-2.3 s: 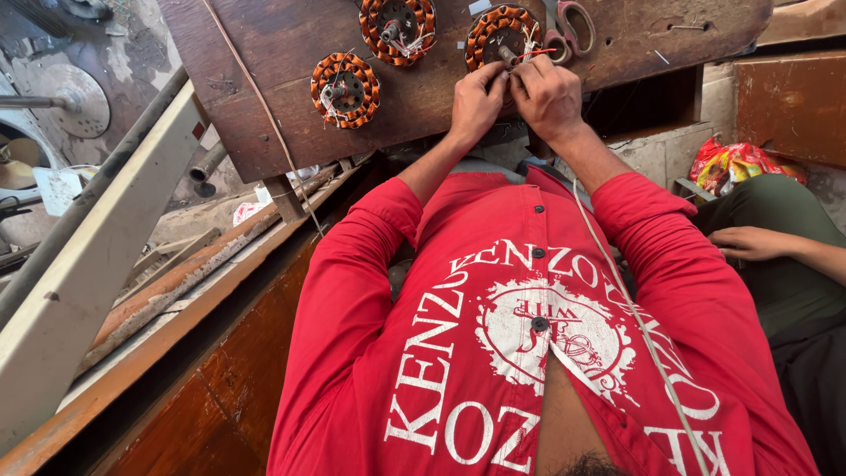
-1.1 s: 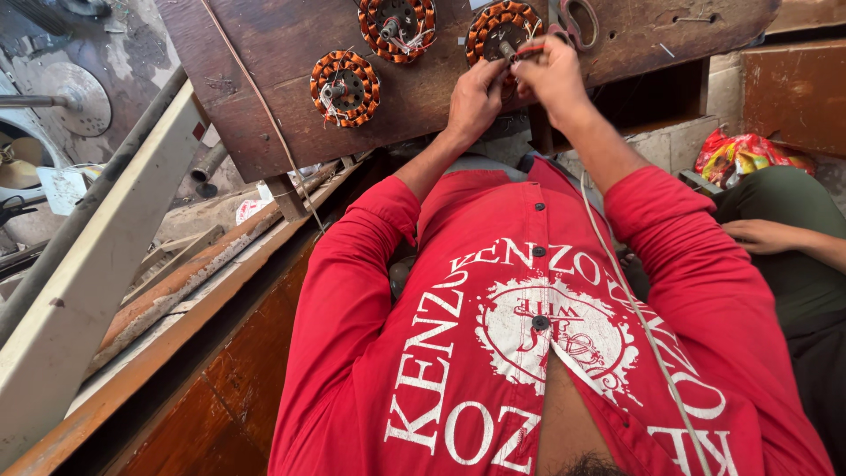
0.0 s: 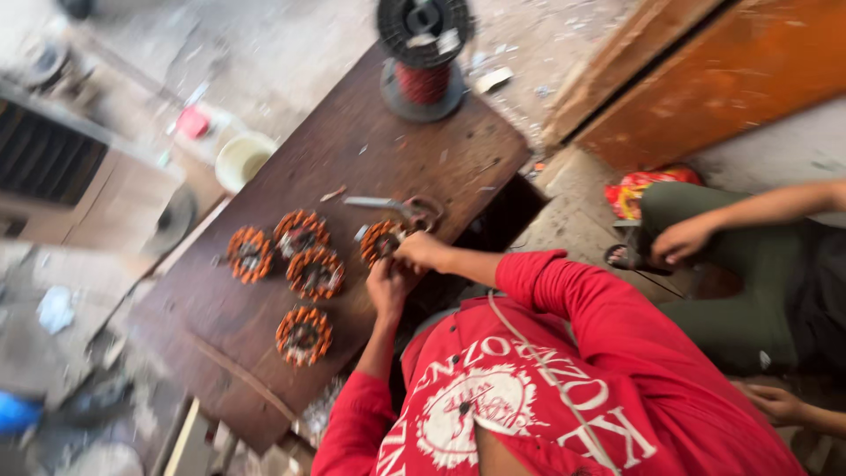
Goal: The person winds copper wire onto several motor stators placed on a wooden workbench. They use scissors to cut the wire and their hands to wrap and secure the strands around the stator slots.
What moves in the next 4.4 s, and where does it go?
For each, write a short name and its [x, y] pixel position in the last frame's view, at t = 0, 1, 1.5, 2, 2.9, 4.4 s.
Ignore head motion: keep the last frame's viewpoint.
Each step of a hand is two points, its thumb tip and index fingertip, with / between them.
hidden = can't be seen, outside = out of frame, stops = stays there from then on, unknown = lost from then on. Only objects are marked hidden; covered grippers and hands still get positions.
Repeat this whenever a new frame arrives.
copper-wound stator with white ties: [385, 245] [386, 248] [388, 249] [387, 242] [406, 236] [404, 243]
left hand: [394, 263]/[395, 255] [394, 267]/[396, 255] [396, 266]/[396, 256] [397, 265]/[383, 256] [393, 236]/[391, 225] [387, 235]/[385, 234]
right hand: [392, 253]/[398, 247] [395, 251]/[403, 253] [403, 264]/[406, 261] [391, 254]/[398, 256] [407, 263]/[419, 251] [411, 241]/[418, 245]

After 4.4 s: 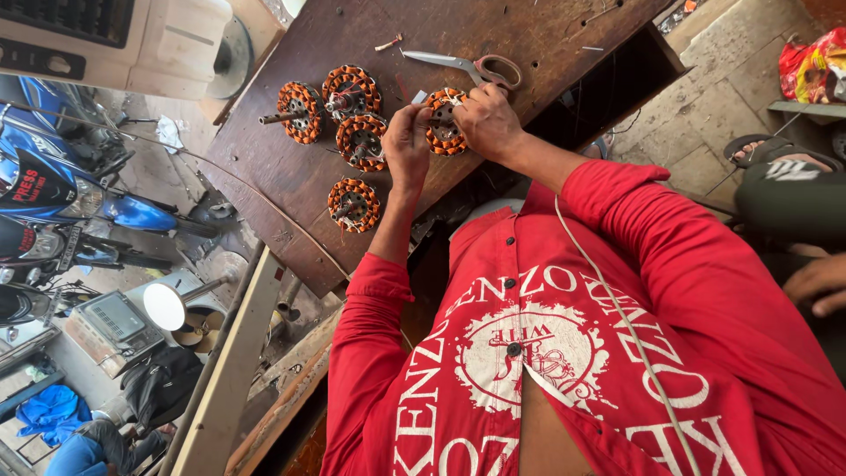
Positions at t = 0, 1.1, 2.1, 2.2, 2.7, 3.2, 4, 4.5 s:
copper-wound stator with white ties: [447, 122] [459, 101] [460, 103] [460, 101] [457, 104] [463, 110] [470, 106] [468, 105]
short thin red wire sleeve: hidden hidden hidden hidden [430, 81] [445, 69] [452, 48] [480, 77]
left hand: [425, 112]/[423, 109] [453, 113]/[461, 105] [453, 106]/[456, 103] [452, 104]/[455, 98] [421, 96]/[428, 92] [454, 111]/[454, 104] [461, 101]/[467, 96] [467, 113]/[470, 104]
right hand: [458, 117]/[466, 122] [471, 107]/[476, 107] [472, 116]/[476, 112] [474, 114]/[477, 108] [469, 112]/[470, 108] [472, 119]/[483, 117] [472, 121]/[479, 111] [474, 114]/[481, 112]

